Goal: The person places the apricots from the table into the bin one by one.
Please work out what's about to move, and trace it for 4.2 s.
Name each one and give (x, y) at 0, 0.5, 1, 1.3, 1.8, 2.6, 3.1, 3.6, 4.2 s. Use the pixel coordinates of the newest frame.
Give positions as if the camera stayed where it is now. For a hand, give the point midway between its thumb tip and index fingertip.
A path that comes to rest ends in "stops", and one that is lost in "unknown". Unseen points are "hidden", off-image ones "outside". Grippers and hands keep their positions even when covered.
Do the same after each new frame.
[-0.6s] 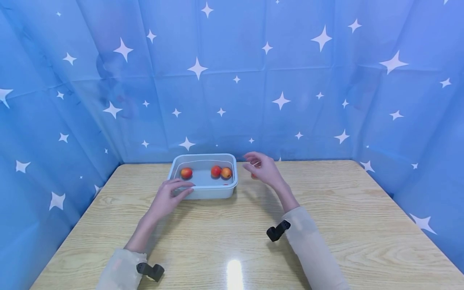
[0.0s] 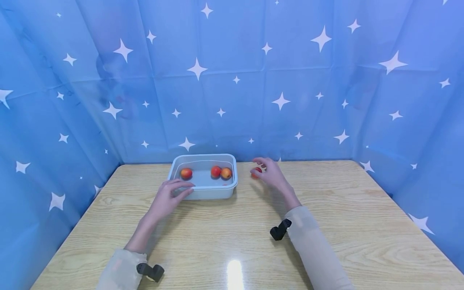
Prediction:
red-orange apricot: (256, 173) (257, 173) (258, 173) (258, 171) (253, 167) (237, 165) (227, 171) (198, 175) (198, 175)
right hand: (257, 166) (259, 171) (261, 173) (261, 170) (256, 167) (240, 166) (231, 172) stops

